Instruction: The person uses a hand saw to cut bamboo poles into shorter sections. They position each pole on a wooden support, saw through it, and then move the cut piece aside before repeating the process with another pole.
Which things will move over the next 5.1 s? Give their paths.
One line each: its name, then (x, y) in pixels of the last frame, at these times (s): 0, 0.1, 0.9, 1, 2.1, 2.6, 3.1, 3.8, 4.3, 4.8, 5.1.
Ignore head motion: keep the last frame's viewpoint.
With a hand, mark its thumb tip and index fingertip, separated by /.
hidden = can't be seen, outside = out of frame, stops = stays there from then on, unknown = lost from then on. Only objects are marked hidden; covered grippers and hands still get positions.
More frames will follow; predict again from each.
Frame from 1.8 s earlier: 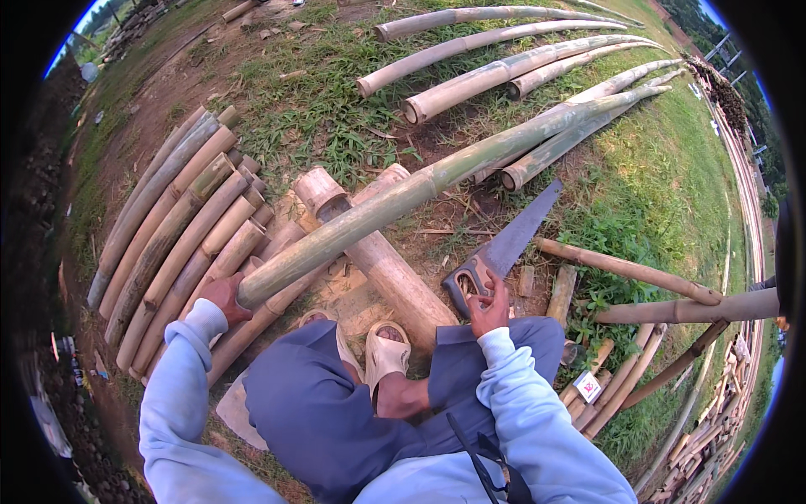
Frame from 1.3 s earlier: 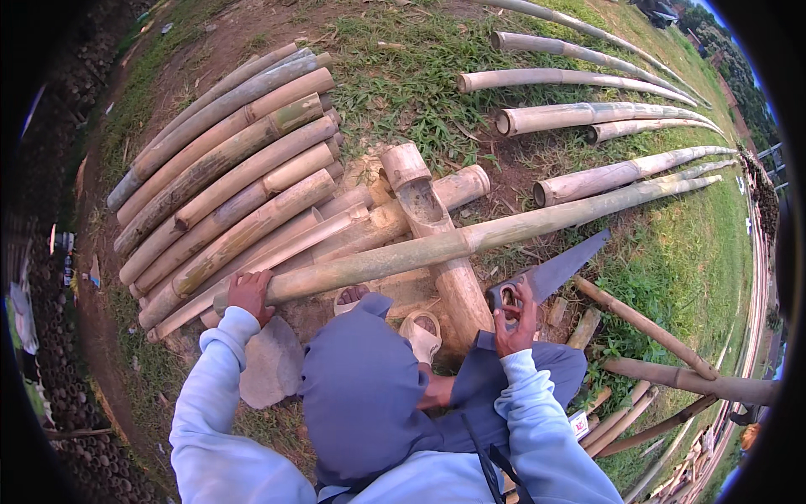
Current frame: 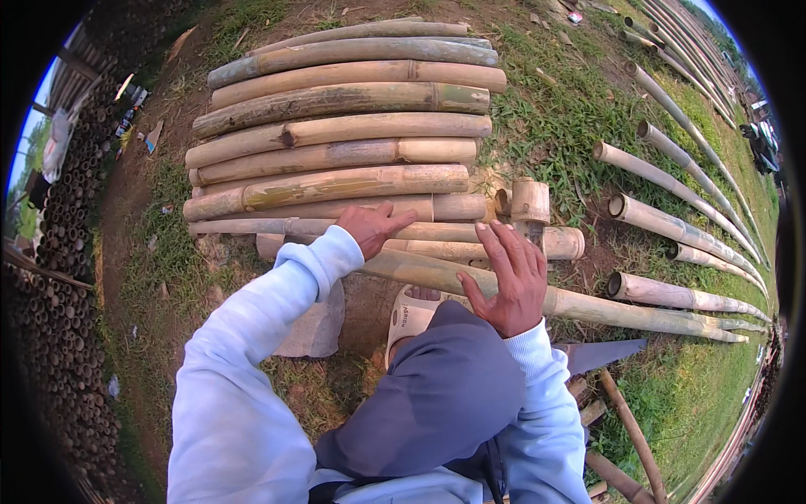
long greenish bamboo pole: (554, 302) (554, 302) (554, 302) (554, 302) (627, 318) (615, 308) (587, 309) (565, 315) (585, 312) stops
hand saw: (589, 355) (589, 355) (589, 355) (589, 355) (589, 355) (579, 355) (579, 357) (628, 408) (601, 350) (514, 347) (508, 353)
short thin tan bamboo stick: (330, 228) (341, 232) (410, 266) (416, 266) (463, 278) (418, 252) (379, 259) (368, 258) (358, 247) (362, 252) (360, 254)
left hand: (387, 229)/(408, 215) (409, 242)/(430, 227) (447, 303)/(439, 272) (450, 299)/(442, 269) (483, 302)/(486, 273) (431, 277)/(437, 246) (384, 283)/(398, 249) (466, 279)/(465, 266) (447, 291)/(446, 259) (439, 298)/(430, 257) (439, 299)/(431, 257)
right hand: (472, 272)/(485, 229) (471, 280)/(481, 234) (563, 334)/(565, 309) (561, 331)/(567, 303) (572, 322)/(592, 308) (526, 358)/(540, 357) (521, 361)/(540, 353) (614, 414)/(615, 416) (557, 442)/(566, 438) (480, 421)/(489, 421) (477, 427)/(487, 426)

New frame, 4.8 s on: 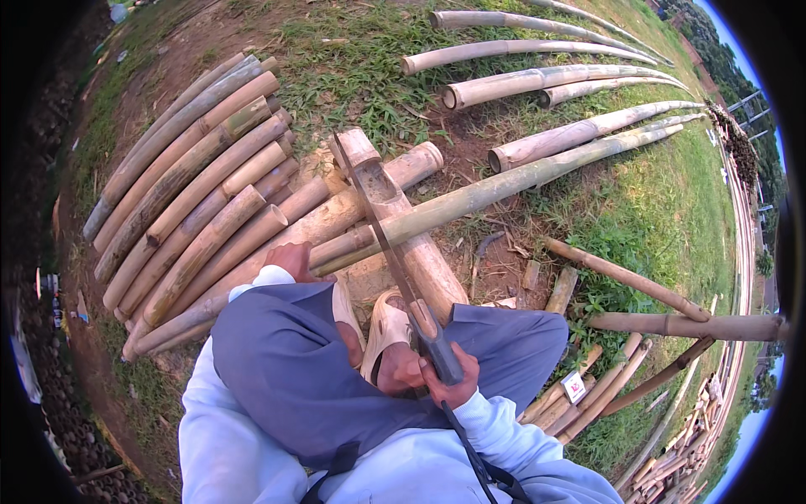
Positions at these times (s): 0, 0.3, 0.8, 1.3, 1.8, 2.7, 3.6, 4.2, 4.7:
long greenish bamboo pole: (447, 207) (442, 209) (437, 209) (430, 209) (441, 208) (448, 206) (440, 207) stops
hand saw: (403, 280) (406, 289) (412, 303) (413, 312) (421, 314) (381, 239) (421, 310) (400, 265) (410, 292)
short thin tan bamboo stick: (252, 287) (248, 288) (248, 283) (243, 284) (253, 276) stops
right hand: (421, 362)/(430, 357) (422, 369)/(431, 363) (427, 378)/(426, 362) (437, 390)/(432, 367) (438, 390)/(434, 366) (405, 317)/(408, 308) (450, 394)/(447, 379) (425, 348)/(424, 337) (433, 368)/(433, 356)

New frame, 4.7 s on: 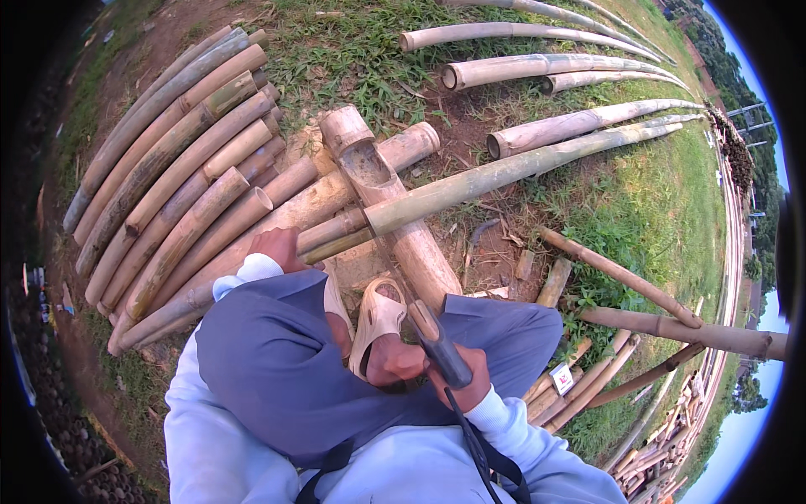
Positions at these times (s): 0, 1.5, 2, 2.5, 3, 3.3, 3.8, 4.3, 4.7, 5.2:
hand saw: (401, 277) (382, 238) (379, 235) (378, 235) (367, 248) (403, 306) (390, 288) (388, 274) (376, 248) (376, 248)
short thin tan bamboo stick: (237, 275) (220, 292) (184, 352) (174, 345) stops
left hand: (319, 267)/(292, 240) (310, 258)/(287, 235) (274, 331)/(268, 301) (330, 264)/(314, 233) (322, 269)/(304, 246) (320, 266)/(306, 243) (324, 266)/(307, 243) (327, 266)/(308, 242) stops
right hand: (428, 365)/(428, 352) (403, 311)/(404, 300) (404, 312)/(398, 291) (402, 318)/(400, 299) (389, 327)/(392, 317) (434, 396)/(431, 379) (423, 379)/(421, 365) (418, 374)/(418, 362) (407, 333)/(408, 325) (411, 334)/(411, 327)

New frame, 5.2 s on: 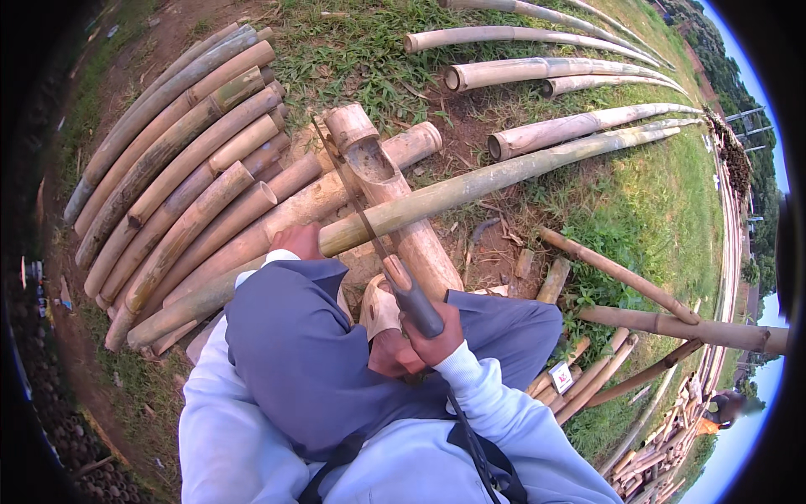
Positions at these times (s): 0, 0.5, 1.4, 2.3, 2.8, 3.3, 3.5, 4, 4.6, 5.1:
hand saw: (378, 243) (392, 268) (365, 234) (382, 250) (377, 239) (374, 239) (405, 300) (391, 278) (408, 311) (392, 283)
right hand: (412, 328)/(412, 322) (422, 355)/(420, 342) (387, 307)/(392, 297) (406, 327)/(410, 317) (402, 312)/(402, 303) (398, 326)/(400, 315) (433, 384)/(435, 369) (419, 367)/(420, 349) (442, 397)/(442, 384) (422, 372)/(425, 355)

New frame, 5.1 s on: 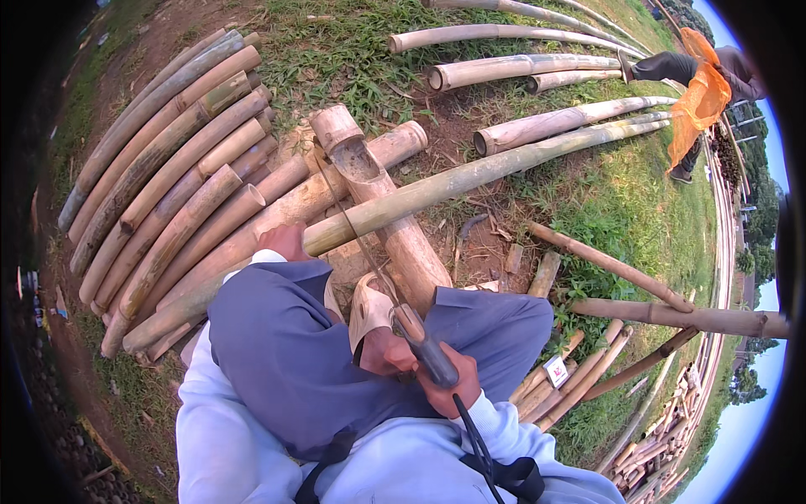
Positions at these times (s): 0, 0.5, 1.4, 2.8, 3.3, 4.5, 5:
long greenish bamboo pole: (422, 194) (422, 191) (431, 193) (426, 176) (423, 176) (428, 186) (427, 185)
hand saw: (384, 280) (373, 260) (369, 239) (361, 226) (367, 240) (435, 262) (400, 265)
left hand: (318, 262)/(299, 237) (319, 262)/(299, 235) (322, 259)/(311, 233) (307, 248)/(299, 222) (306, 242)/(300, 219) (316, 259)/(298, 221) (312, 266)/(313, 241)
right hand: (416, 368)/(418, 352) (400, 341)/(401, 328) (392, 309)/(393, 298) (390, 302)/(393, 294) (396, 319)/(398, 307) (455, 352)/(459, 340) (437, 364)/(438, 352)

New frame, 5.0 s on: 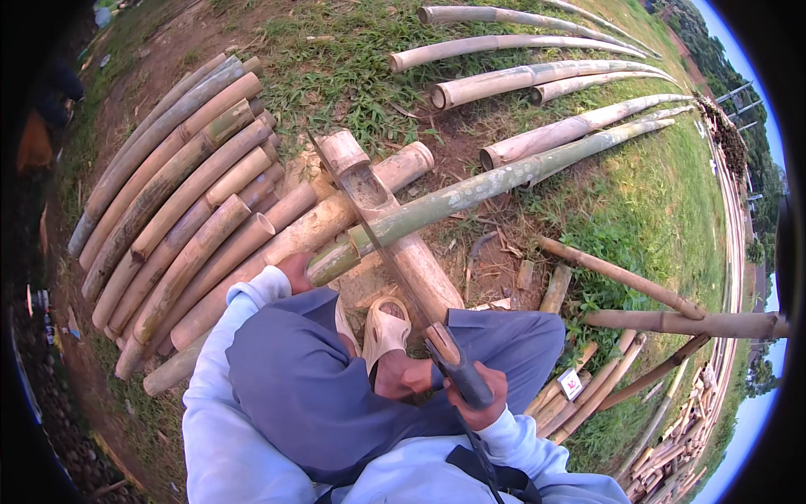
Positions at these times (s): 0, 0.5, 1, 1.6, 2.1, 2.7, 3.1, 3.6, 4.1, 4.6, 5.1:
hand saw: (409, 292) (385, 287) (386, 294) (391, 299) (398, 295) (406, 317) (395, 301) (400, 309) (394, 306) (390, 294) (368, 262)
left hand: (323, 293)/(322, 267) (320, 298)/(321, 292) (317, 290)/(317, 286) (322, 289)/(306, 251) (324, 289)/(309, 250) (323, 287)/(308, 248) (323, 286)/(308, 244) (317, 283)/(307, 254) stops
right hand: (449, 388)/(449, 377) (424, 363)/(425, 353) (422, 376)/(423, 371) (422, 381)/(424, 371) (433, 379)/(434, 369) (441, 397)/(443, 387) (435, 387)/(429, 372) (439, 389)/(438, 378) (430, 391)/(425, 379) (421, 378)/(420, 364) (396, 341)/(400, 323)

